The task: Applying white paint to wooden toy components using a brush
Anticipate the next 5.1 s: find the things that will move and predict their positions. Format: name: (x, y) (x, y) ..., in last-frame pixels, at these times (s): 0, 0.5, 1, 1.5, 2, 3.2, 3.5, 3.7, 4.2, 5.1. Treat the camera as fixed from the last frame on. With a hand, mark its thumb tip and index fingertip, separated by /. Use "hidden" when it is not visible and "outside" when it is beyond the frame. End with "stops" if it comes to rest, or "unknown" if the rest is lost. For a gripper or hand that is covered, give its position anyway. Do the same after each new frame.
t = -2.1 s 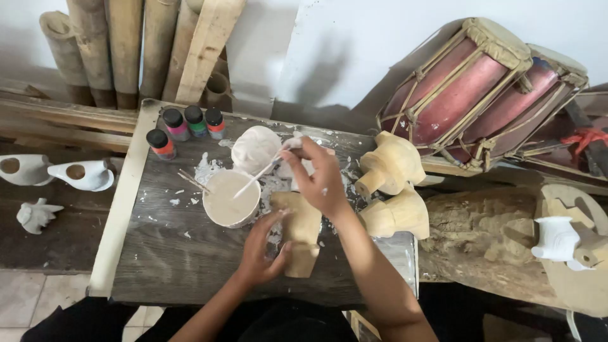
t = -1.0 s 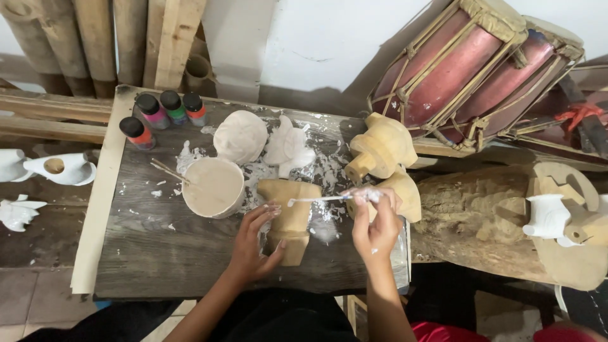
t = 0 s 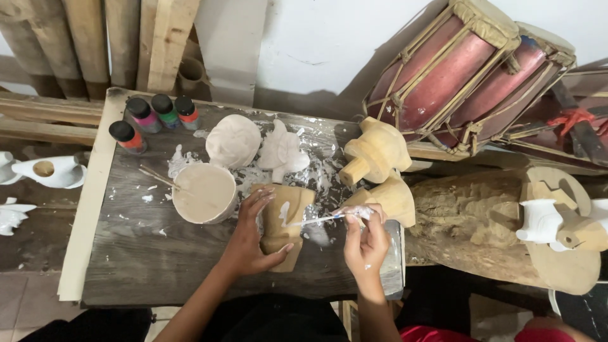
thin white paintbrush: (325, 219) (322, 202) (321, 225) (321, 228) (324, 229) (324, 200) (325, 223) (324, 228) (326, 195) (324, 196)
right hand: (351, 214)/(347, 213) (349, 198)/(343, 197) (347, 220)/(339, 218) (349, 222)/(345, 221) (355, 223)/(349, 223) (353, 200)/(346, 196) (351, 220)/(344, 219) (354, 225)/(347, 222) (357, 193)/(351, 188) (348, 194)/(341, 192)

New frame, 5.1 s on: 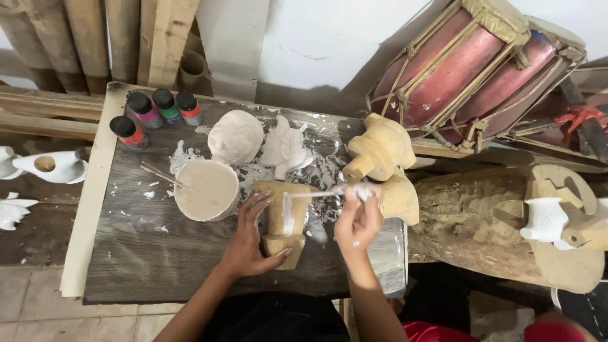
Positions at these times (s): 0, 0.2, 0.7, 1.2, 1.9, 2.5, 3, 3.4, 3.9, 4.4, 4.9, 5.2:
thin white paintbrush: (327, 194) (327, 221) (325, 180) (324, 224) (322, 216) (328, 194) (328, 193) (325, 195) (321, 210) (321, 209) (319, 193) (316, 202)
left hand: (290, 251)/(270, 202) (290, 247)/(269, 200) (289, 245)/(265, 194) (288, 245)/(263, 192) (290, 245)/(263, 190) (288, 242)/(263, 190) (289, 242)/(264, 188) (289, 243)/(263, 191) (290, 247)/(265, 190) (290, 248)/(263, 187) stops
right hand: (351, 192)/(344, 190) (350, 223)/(343, 223) (354, 175)/(348, 176) (348, 221)/(339, 222) (342, 217)/(335, 218) (357, 188)/(352, 183) (356, 193)/(354, 187) (353, 194)/(351, 189) (350, 202)/(344, 196) (343, 207)/(337, 207) (348, 188)/(341, 183) (340, 199)/(330, 200)

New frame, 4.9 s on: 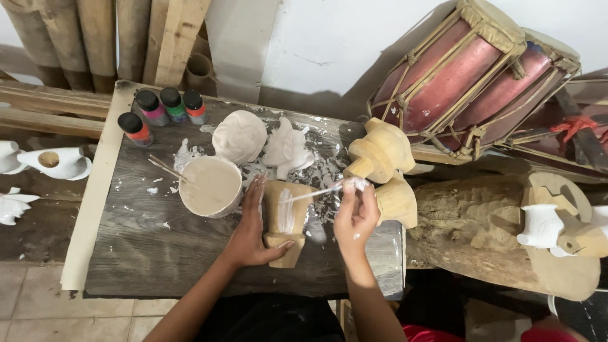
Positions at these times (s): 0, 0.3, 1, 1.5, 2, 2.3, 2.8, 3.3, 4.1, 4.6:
thin white paintbrush: (321, 193) (318, 202) (316, 222) (309, 224) (320, 220) (322, 208) (328, 194) (331, 200) (330, 219) (333, 180)
right hand: (350, 188)/(343, 184) (341, 200)/(332, 200) (339, 220)/(328, 219) (325, 217)/(316, 220) (344, 216)/(335, 214) (346, 202)/(337, 203) (354, 190)/(350, 187) (362, 191)/(355, 185) (358, 213)/(353, 212) (364, 173)/(359, 172)

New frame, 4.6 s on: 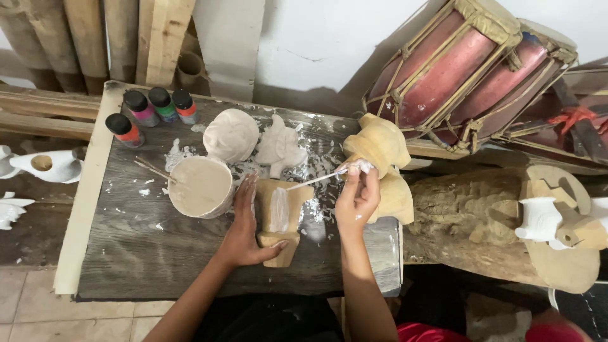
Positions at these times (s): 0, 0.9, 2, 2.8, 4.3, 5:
thin white paintbrush: (326, 178) (331, 184) (313, 224) (311, 228) (331, 226) (332, 209)
right hand: (357, 170)/(351, 169) (360, 176)/(354, 172) (334, 244)/(326, 236) (329, 245)/(325, 240) (362, 236)/(354, 227) (363, 217)/(354, 216)

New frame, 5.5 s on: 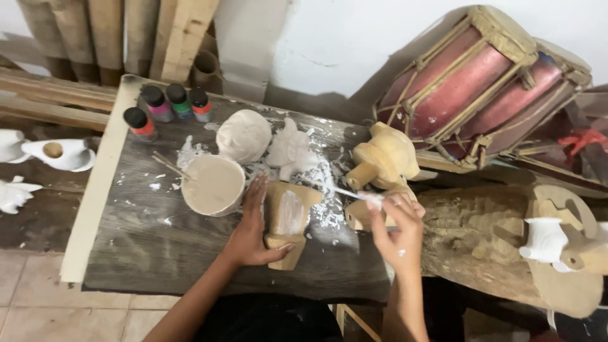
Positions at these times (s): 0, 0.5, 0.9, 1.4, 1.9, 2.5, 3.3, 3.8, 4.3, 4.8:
thin white paintbrush: (353, 194) (238, 171) (205, 171) (215, 176) (284, 168) (329, 196) (282, 189) (286, 205) (304, 204) (288, 194)
left hand: (294, 249)/(267, 183) (292, 252)/(268, 191) (294, 250)/(267, 189) (290, 252)/(268, 195) (289, 259)/(257, 194) (289, 264)/(261, 195) (288, 260)/(254, 194) stops
right hand: (372, 206)/(365, 205) (238, 172)/(240, 166) (207, 174)/(211, 172) (221, 183)/(225, 188) (325, 144)/(310, 145) (358, 184)/(350, 184) (287, 188)/(289, 189) (292, 200)/(294, 205) (317, 201)/(312, 205) (301, 189)/(303, 193)

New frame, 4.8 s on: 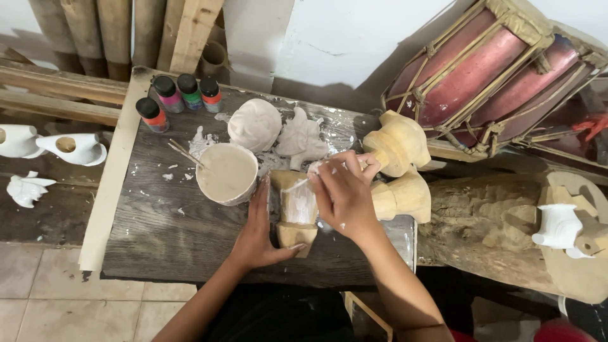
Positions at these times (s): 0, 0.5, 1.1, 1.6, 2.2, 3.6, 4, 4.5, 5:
thin white paintbrush: (301, 182) (319, 190) (336, 194) (339, 191) (332, 175) (323, 211) (330, 216) (335, 219) (340, 217)
right hand: (314, 177)/(317, 181) (331, 183)/(332, 191) (366, 179)/(355, 184) (367, 181)/(354, 184) (362, 169)/(353, 173) (336, 209)/(332, 212) (347, 211)/(342, 213) (360, 214)/(354, 216) (366, 211)/(360, 214)

